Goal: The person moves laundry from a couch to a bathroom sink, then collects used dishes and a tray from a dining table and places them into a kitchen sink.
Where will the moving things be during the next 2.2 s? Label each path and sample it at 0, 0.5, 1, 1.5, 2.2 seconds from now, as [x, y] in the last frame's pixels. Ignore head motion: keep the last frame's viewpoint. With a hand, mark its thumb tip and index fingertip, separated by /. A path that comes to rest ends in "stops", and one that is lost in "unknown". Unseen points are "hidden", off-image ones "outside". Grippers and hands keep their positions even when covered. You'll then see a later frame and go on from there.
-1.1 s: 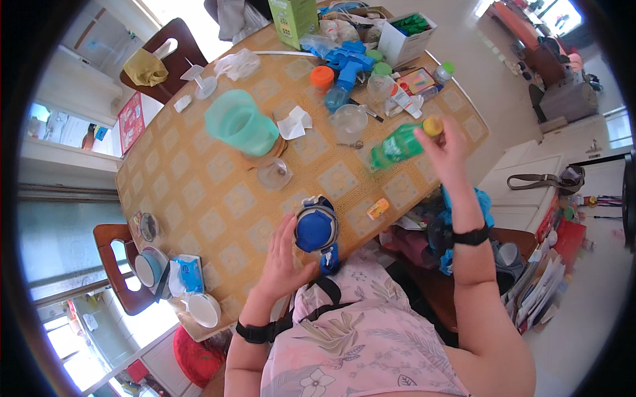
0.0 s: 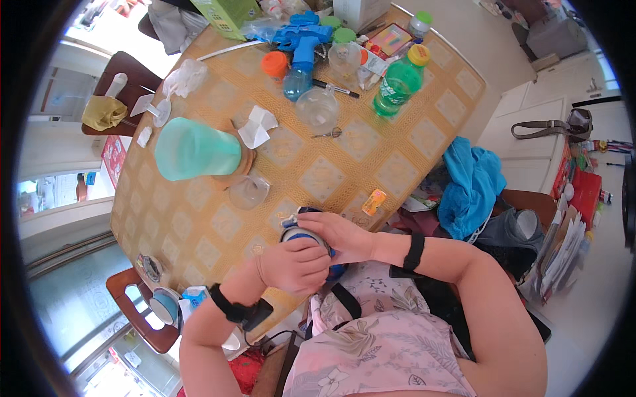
blue flask lid with straw: [303, 243] [309, 252] [315, 238] [312, 243] [270, 287]
left hand: [322, 276]/[324, 267] [327, 260]/[320, 241] [327, 234]/[305, 215] [322, 275]/[324, 239] [274, 288]/[262, 269]
right hand: [322, 264]/[303, 222] [326, 261]/[305, 225] [329, 259]/[311, 218] [374, 229]/[353, 203] [369, 142]/[373, 118]

